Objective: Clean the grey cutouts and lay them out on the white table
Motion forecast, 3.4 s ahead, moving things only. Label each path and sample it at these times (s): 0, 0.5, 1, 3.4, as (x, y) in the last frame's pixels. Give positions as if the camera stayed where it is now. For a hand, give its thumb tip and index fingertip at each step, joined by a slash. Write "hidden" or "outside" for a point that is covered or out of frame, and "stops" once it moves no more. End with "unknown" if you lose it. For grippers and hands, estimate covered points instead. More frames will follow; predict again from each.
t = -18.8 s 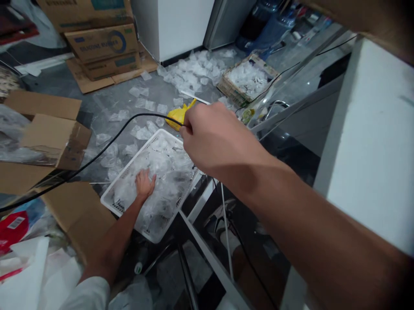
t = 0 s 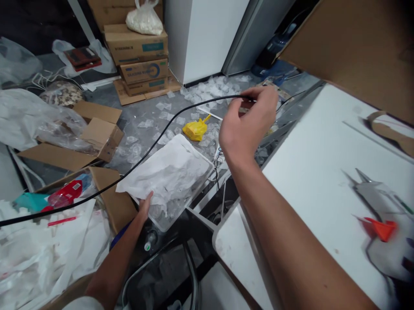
black cable: (146, 154) (147, 152) (147, 153) outside
white paper sheet: (165, 172) (168, 179) hidden (197, 307)
left hand: (150, 191)/(149, 191) (151, 206)/(151, 207) unknown
right hand: (242, 95)/(239, 90) (243, 93)/(238, 94) (226, 107)/(226, 106) unknown

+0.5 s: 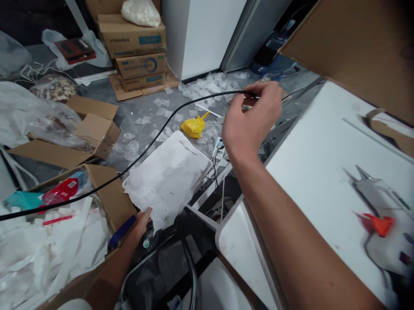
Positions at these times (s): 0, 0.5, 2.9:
black cable: (146, 151) (146, 151) outside
white paper sheet: (167, 177) hidden outside
right hand: (247, 89)/(241, 90) (228, 103)/(228, 102) unknown

